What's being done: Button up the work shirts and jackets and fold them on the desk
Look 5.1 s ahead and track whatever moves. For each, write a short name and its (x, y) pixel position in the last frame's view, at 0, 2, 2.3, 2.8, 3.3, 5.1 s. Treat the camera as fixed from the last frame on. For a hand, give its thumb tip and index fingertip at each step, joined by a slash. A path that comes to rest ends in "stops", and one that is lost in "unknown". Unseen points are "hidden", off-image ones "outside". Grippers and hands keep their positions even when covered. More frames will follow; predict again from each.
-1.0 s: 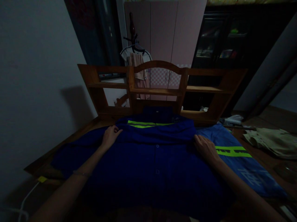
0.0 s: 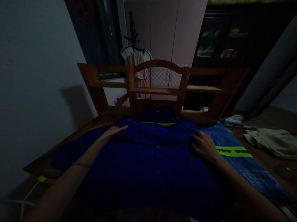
right hand: (195, 140)/(191, 133) (164, 137)/(165, 124) (139, 138)/(139, 126) (115, 138)/(121, 128) (114, 140)/(121, 128) (118, 139)/(123, 126)

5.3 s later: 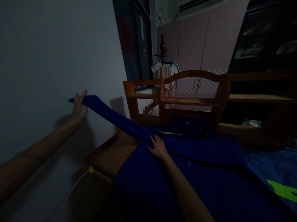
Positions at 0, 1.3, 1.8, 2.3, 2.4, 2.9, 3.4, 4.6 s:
dark blue work jacket with reflective stripes: (186, 174) (183, 168) (182, 167) (184, 168) (184, 169) (185, 174) (184, 173) (187, 173)
left hand: (90, 100)/(86, 92) (150, 130)/(148, 131) (149, 120)/(150, 120) (152, 124)/(149, 121) (151, 126)/(147, 123) unknown

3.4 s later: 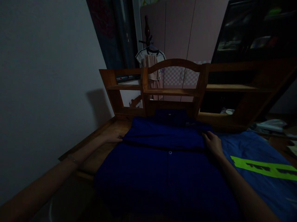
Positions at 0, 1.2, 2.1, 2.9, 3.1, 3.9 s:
left hand: (126, 141)/(126, 139) (151, 122)/(151, 118) (137, 130)/(135, 125) (173, 145)/(172, 135) (160, 137)/(159, 130) (151, 132)/(150, 127)
right hand: (204, 134)/(204, 138) (212, 130)/(215, 127) (199, 140)/(197, 131) (180, 146)/(178, 137) (193, 144)/(191, 135) (195, 143)/(193, 136)

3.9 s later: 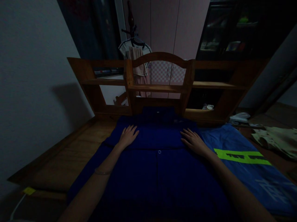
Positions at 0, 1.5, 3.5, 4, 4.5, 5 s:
dark blue work jacket with reflective stripes: (158, 160) (158, 160) (158, 175) (156, 168) (161, 140) (158, 135)
left hand: (138, 131)/(137, 126) (123, 144)/(121, 137) outside/(85, 213) (39, 189)/(63, 168) (96, 119)/(104, 111) (113, 108)/(123, 109)
right hand: (183, 140)/(181, 132) (193, 166)/(189, 150) unknown

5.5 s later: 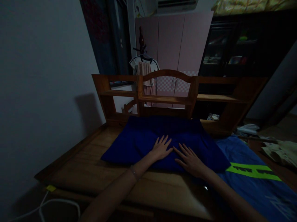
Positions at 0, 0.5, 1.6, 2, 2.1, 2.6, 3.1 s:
dark blue work jacket with reflective stripes: (165, 142) (165, 142) (166, 169) (166, 177) stops
left hand: (173, 148)/(173, 139) (162, 139)/(161, 133) (100, 202)/(120, 183) (166, 171)/(165, 156) (171, 159)/(170, 148) (146, 143)/(147, 135) (134, 139)/(134, 133)
right hand: (178, 160)/(175, 147) (211, 161)/(213, 148) (247, 194)/(245, 197) (265, 200)/(260, 182) (256, 186)/(254, 170) (190, 152)/(186, 143) (195, 148)/(190, 143)

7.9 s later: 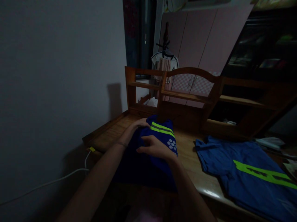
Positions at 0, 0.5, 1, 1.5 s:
dark blue work jacket with reflective stripes: (151, 153) (144, 150) (145, 152) (145, 152)
right hand: (139, 151)/(144, 149) (113, 177)/(115, 169) (147, 150)/(152, 137) (129, 195)/(129, 173)

